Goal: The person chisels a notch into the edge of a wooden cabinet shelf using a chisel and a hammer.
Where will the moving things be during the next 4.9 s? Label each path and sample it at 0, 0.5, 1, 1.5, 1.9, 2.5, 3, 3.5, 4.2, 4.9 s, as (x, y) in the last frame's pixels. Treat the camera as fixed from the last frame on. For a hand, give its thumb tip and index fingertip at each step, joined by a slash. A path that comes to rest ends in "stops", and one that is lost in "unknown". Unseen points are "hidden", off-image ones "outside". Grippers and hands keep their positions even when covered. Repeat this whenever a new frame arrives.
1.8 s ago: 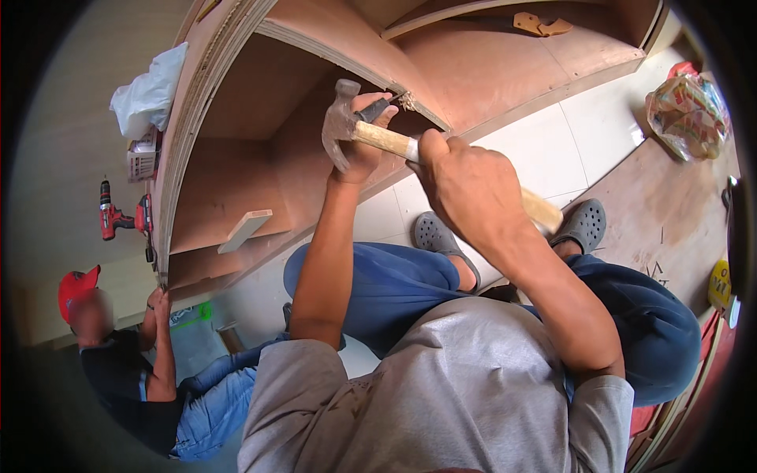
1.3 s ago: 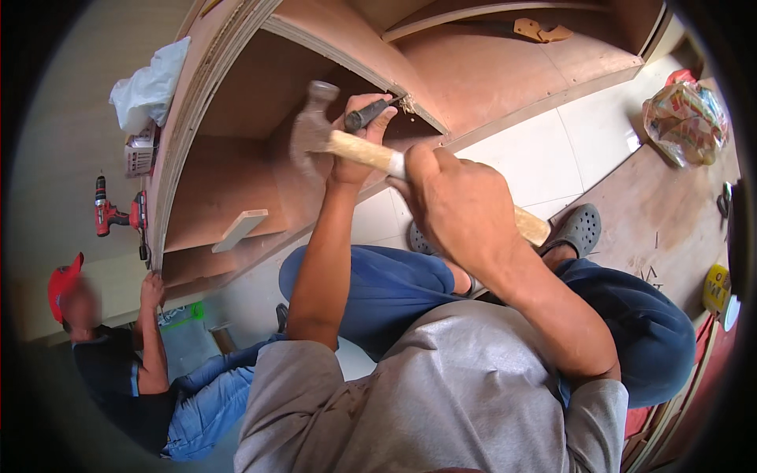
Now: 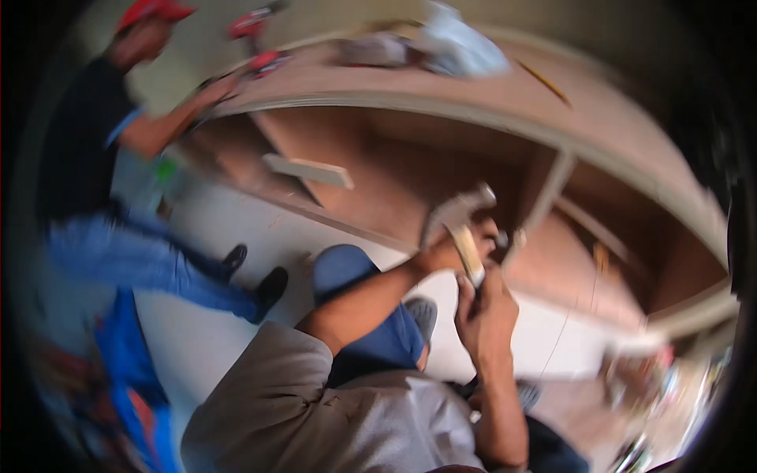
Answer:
claw hammer with wooden handle: (471, 258) (445, 229) (457, 226) (577, 218) (608, 239) (603, 228) (598, 218) (633, 216) (681, 129) (669, 147)
chisel with black handle: (492, 238) (425, 210) (398, 199) (339, 177) (384, 177) (385, 183) (384, 184) (395, 188) (391, 195) (386, 198)
left hand: (492, 252)/(493, 240) (429, 193)/(427, 200) (397, 178)/(402, 189) (348, 162)/(351, 170) (400, 168)/(400, 178) (406, 179)/(402, 189) (404, 180)/(399, 191) (413, 184)/(408, 193) (412, 187)/(405, 195) (401, 196)/(395, 194)
right hand: (463, 278)/(479, 279) (438, 243)/(446, 256) (441, 233)/(445, 240) (588, 200)/(564, 200) (625, 215)/(606, 205) (611, 202)/(597, 200) (610, 191)/(594, 192) (642, 187)/(635, 184) (680, 131)/(683, 135) (664, 137)/(667, 144)

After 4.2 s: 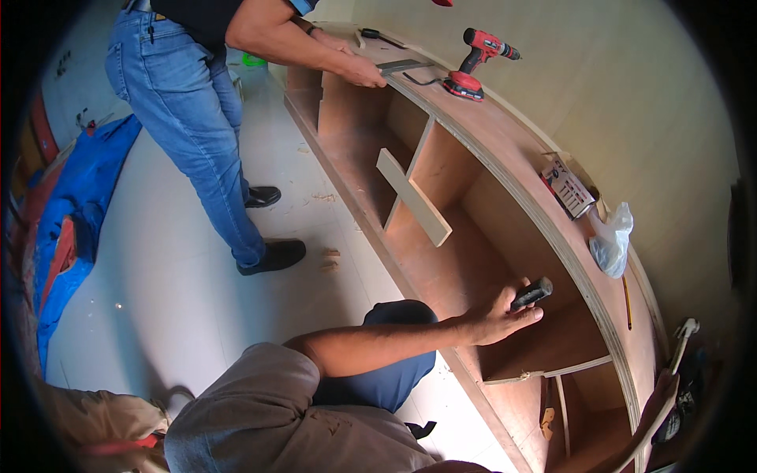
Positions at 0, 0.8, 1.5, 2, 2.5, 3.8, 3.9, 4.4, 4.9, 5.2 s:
claw hammer with wooden handle: (672, 372) (655, 375) (652, 370) stops
chisel with black handle: (520, 300) (515, 299) (507, 297) (508, 305) (507, 312) (505, 320) stops
left hand: (542, 310)/(528, 307) (531, 309)/(522, 301) (521, 307)/(512, 299) (516, 314)/(511, 304) (514, 321)/(507, 312) (511, 329)/(508, 316) stops
right hand: (671, 374)/(670, 376) (657, 367)/(655, 372) (653, 361)/(653, 368) stops

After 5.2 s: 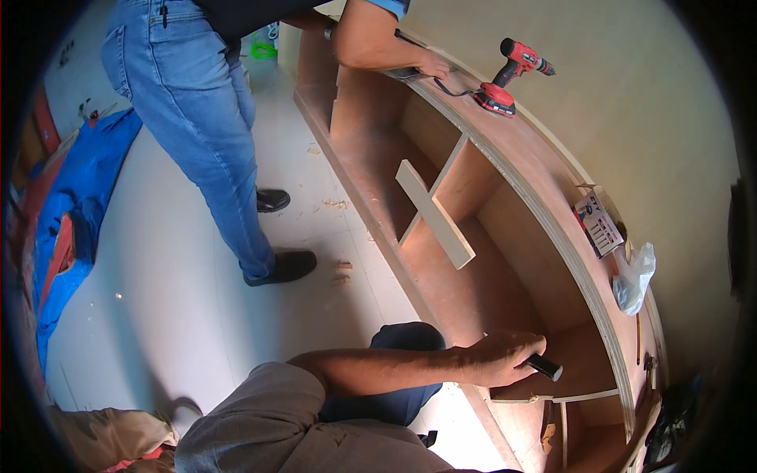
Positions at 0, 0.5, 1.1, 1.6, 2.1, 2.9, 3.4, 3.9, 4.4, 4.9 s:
right hand: (649, 389)/(650, 392) (651, 390)/(651, 394) (650, 390)/(651, 392) (651, 391)/(650, 395) (648, 392)/(651, 385) (647, 386)/(650, 391) (647, 386)/(649, 396) (646, 389)/(646, 401) (648, 389)/(652, 382) (653, 391)/(659, 379)

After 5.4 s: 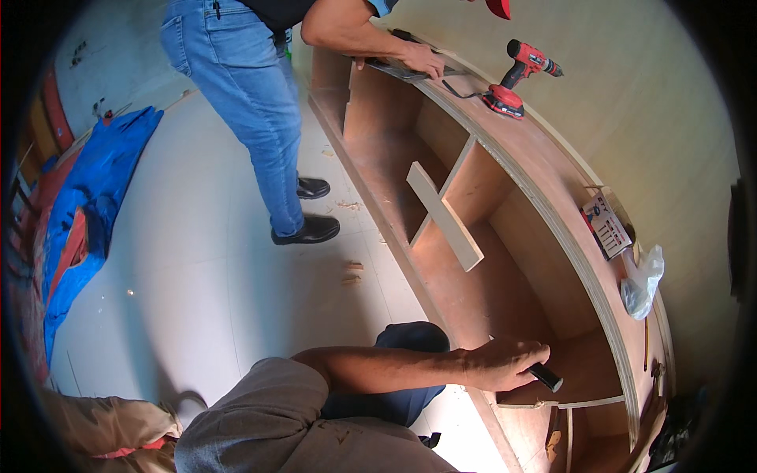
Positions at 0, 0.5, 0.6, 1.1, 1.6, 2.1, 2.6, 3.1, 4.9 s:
right hand: (655, 390)/(661, 370) (653, 398)/(660, 386) (653, 400)/(660, 389) (655, 398)/(656, 392) (660, 390)/(664, 389) (660, 389)/(670, 381) stops

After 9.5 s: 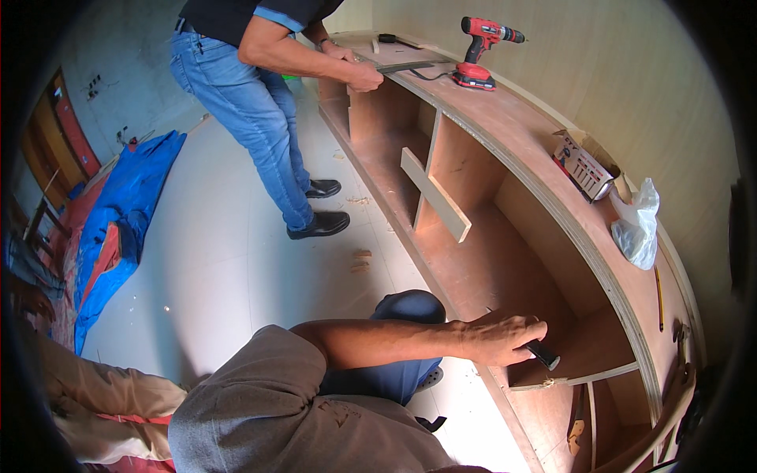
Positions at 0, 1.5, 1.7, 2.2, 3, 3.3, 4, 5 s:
claw hammer with wooden handle: hidden outside outside (538, 452) (526, 451) (527, 449) (526, 446) (549, 424)
chisel with black handle: (531, 344) (525, 350) (530, 356) (525, 337) (522, 357) (526, 351) (564, 366) (559, 368)
left hand: (526, 355)/(534, 338) (541, 361)/(539, 356) (547, 364)/(544, 354) (542, 343)/(539, 337) (541, 358)/(533, 356) (545, 353)/(536, 348) (566, 373)/(574, 360) (555, 376)/(562, 370)

